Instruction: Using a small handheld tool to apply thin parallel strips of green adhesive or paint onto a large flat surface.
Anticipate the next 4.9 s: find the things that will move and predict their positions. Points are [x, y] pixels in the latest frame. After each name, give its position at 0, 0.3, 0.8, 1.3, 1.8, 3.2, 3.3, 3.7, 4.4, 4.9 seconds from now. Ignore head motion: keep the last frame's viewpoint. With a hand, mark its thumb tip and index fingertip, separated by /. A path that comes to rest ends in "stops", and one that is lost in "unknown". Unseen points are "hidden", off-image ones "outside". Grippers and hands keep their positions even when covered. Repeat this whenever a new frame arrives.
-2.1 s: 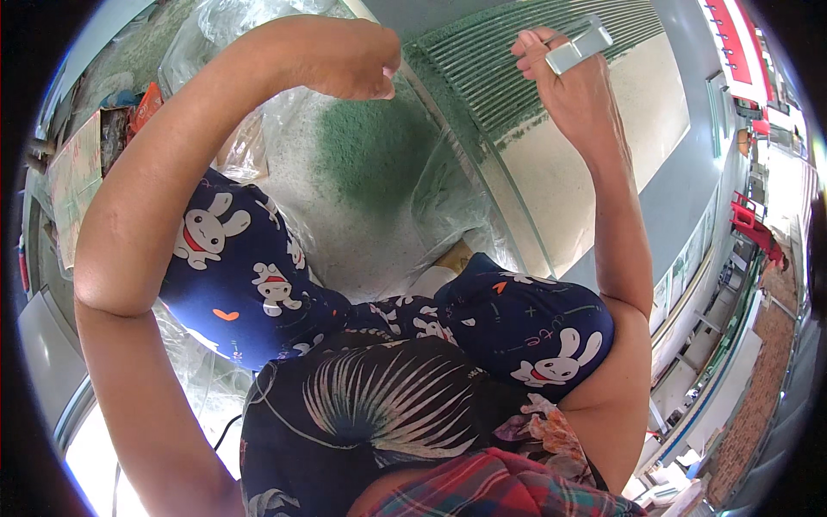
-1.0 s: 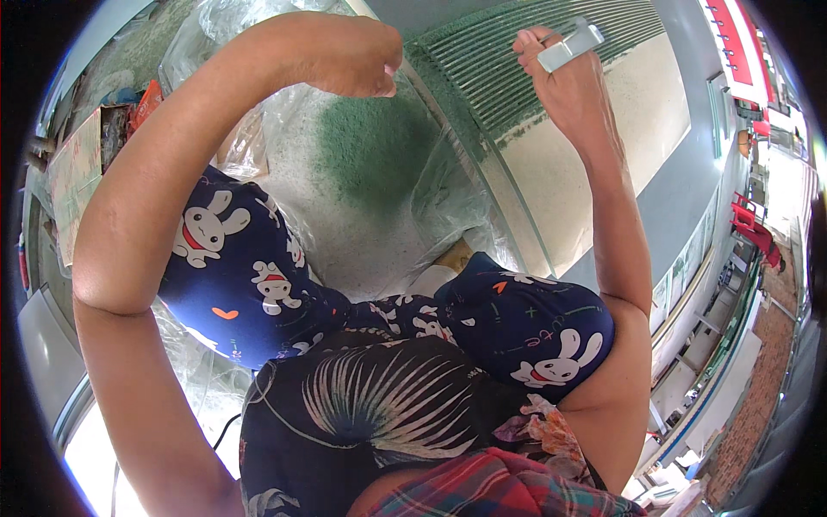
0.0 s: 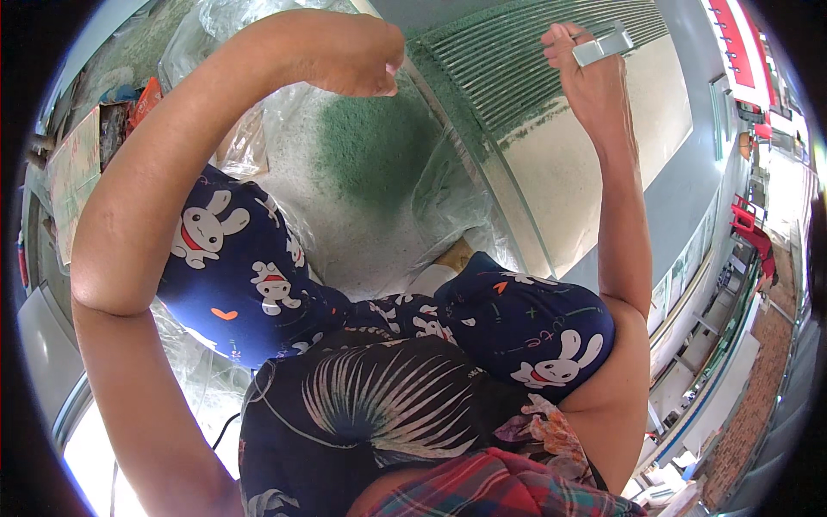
metal scraping tool with crosspiece: [602, 45] [596, 43] [558, 51] [588, 42] [494, 102] [528, 80] [576, 55] [599, 54] [544, 78] [601, 58]
right hand: [552, 28]/[550, 37] [551, 28]/[550, 38] [501, 47]/[507, 60] [543, 29]/[543, 37] [460, 87]/[471, 87] [469, 75]/[478, 78] [510, 50]/[514, 59] [547, 42]/[546, 50] [478, 75]/[493, 79] [551, 47]/[553, 58]

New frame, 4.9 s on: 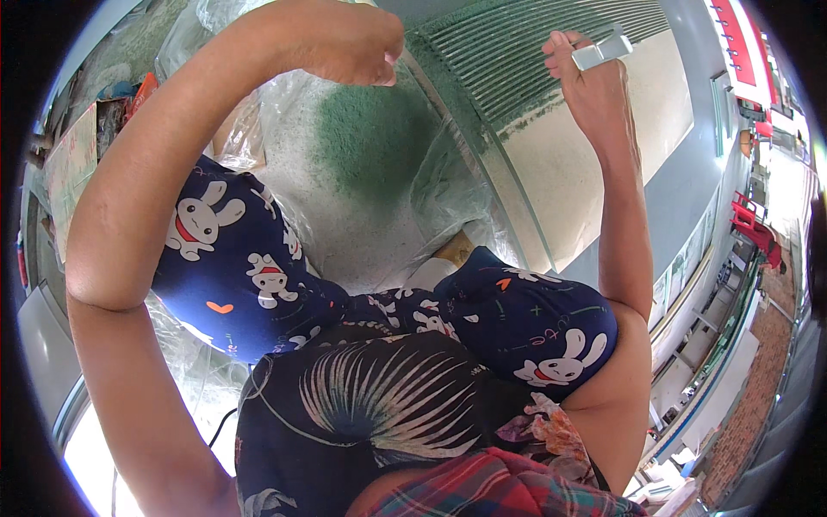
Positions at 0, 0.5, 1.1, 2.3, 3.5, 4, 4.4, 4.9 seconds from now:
metal scraping tool with crosspiece: [601, 49] [530, 74] [609, 52] [628, 60] [562, 79] [606, 56] [581, 66] [586, 61]
right hand: [550, 37]/[552, 49] [485, 65]/[502, 72] [557, 37]/[555, 48] [573, 36]/[566, 46] [501, 72]/[506, 73] [561, 41]/[560, 50] [526, 57]/[529, 67] [543, 49]/[546, 57]

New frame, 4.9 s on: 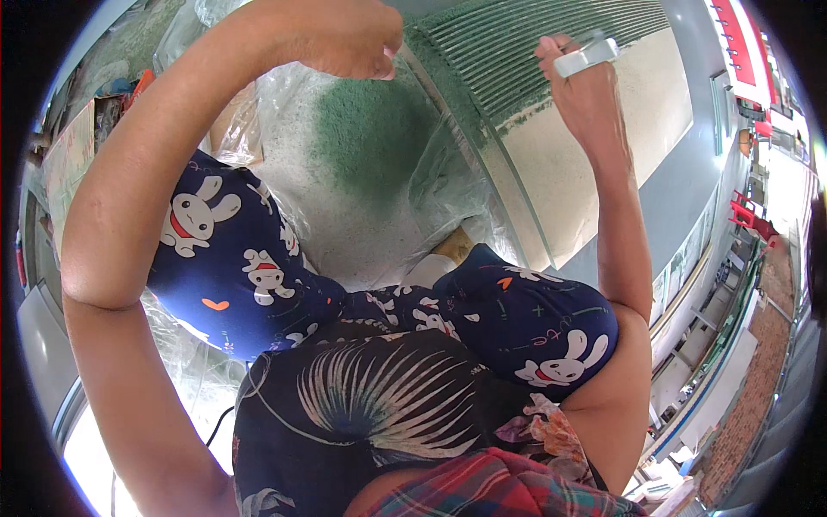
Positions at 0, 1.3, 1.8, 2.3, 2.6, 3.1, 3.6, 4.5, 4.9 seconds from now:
metal scraping tool with crosspiece: [585, 56] [594, 58] [609, 61] [575, 62] [541, 98] [640, 76] [622, 79] [615, 81] [577, 94]
right hand: [542, 44]/[546, 51] [554, 41]/[558, 51] [550, 44]/[551, 56] [533, 49]/[540, 57] [486, 88]/[497, 93] [591, 57]/[587, 66] [579, 57]/[579, 66] [568, 61]/[568, 72] [537, 74]/[542, 80]

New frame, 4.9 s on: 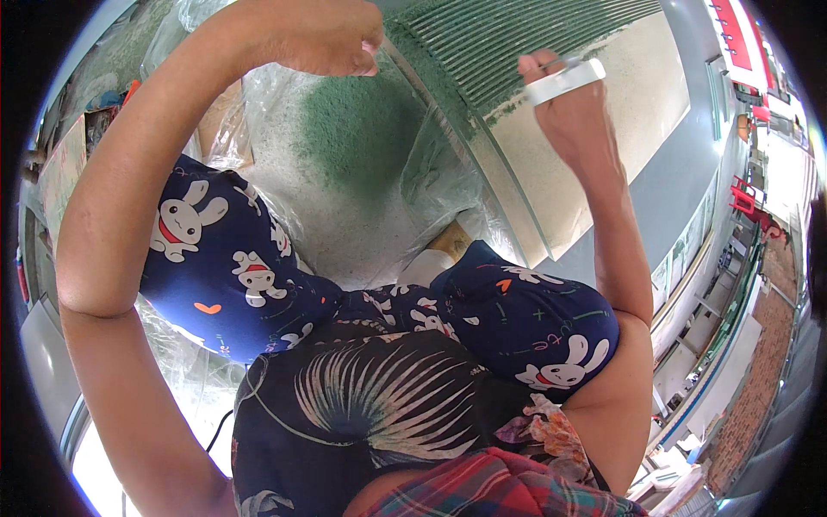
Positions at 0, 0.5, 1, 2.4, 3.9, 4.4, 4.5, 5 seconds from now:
metal scraping tool with crosspiece: [565, 79] [607, 71] [600, 57] [640, 69] [453, 32] [448, 23] [444, 6] [434, 1]
left hand: [362, 60]/[356, 49] [363, 63]/[357, 53] [361, 64]/[353, 54] [362, 62]/[353, 52] outside/[435, 26] [437, 6]/[430, 24] outside outside
right hand: [521, 60]/[528, 66] [542, 47]/[544, 59] [551, 36]/[555, 48] [591, 45]/[583, 53] [449, 75]/[467, 89] [440, 61]/[452, 75] [458, 46]/[462, 62] [561, 21]/[590, 7]

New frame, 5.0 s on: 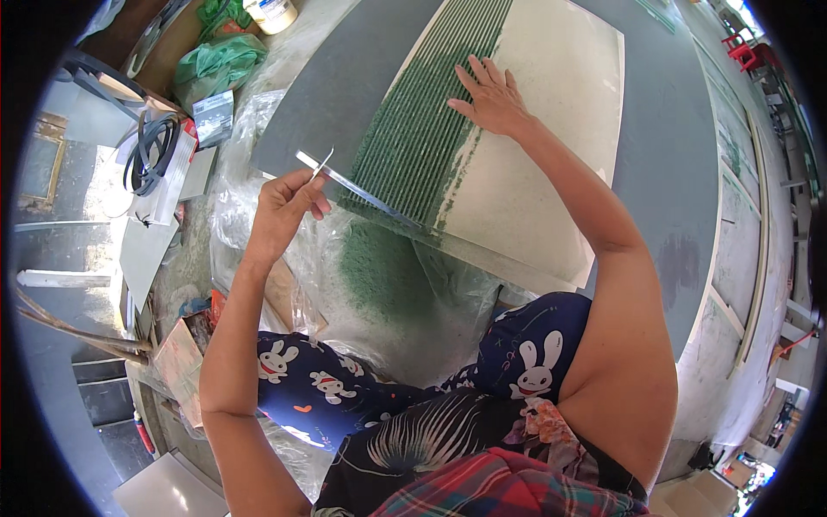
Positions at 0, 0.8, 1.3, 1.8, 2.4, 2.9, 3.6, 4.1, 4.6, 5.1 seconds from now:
metal scraping tool with crosspiece: [346, 184] [336, 186] [336, 183] [334, 180] [331, 182] [327, 183] [340, 184] [363, 194] [371, 134] [466, 59]
left hand: [319, 180]/[330, 181] [307, 175]/[318, 178] [310, 176]/[318, 179] [307, 171]/[318, 174] [307, 176]/[315, 179] [300, 173]/[309, 175] [307, 162]/[314, 177] [344, 185]/[349, 182] [342, 189]/[329, 139] [342, 192]/[341, 159]
right hand: [449, 102]/[458, 67] [393, 178]/[382, 157] [439, 104]/[457, 65] [390, 256]/[373, 202] [414, 116]/[429, 75] [382, 210]/[375, 193] [401, 210]/[396, 180] [367, 224]/[366, 218] [369, 156]/[374, 161] [428, 64]/[429, 71]

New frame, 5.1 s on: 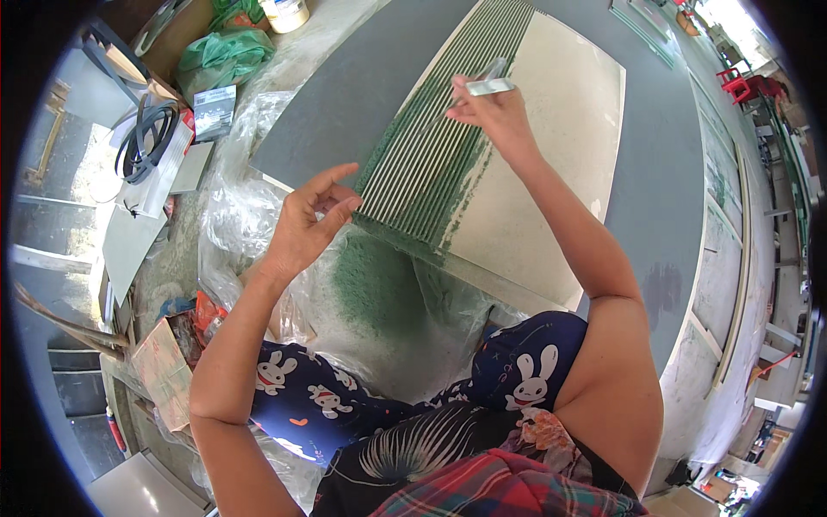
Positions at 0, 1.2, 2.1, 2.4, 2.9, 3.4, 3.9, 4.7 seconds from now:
metal scraping tool with crosspiece: [488, 84] [562, 72] [526, 71] [525, 78] [511, 103] [483, 152] [448, 196] [479, 126]
left hand: [354, 204]/[354, 169] [351, 214]/[358, 196] [354, 220]/[360, 202] [357, 220]/[362, 201] [352, 219]/[360, 197] stops
right hand: [452, 84]/[450, 91] [537, 60]/[532, 58] [509, 69]/[501, 66] [505, 77]/[494, 73] [487, 106]/[478, 105] [463, 154]/[456, 160] [431, 211]/[428, 219] [450, 143]/[449, 157]

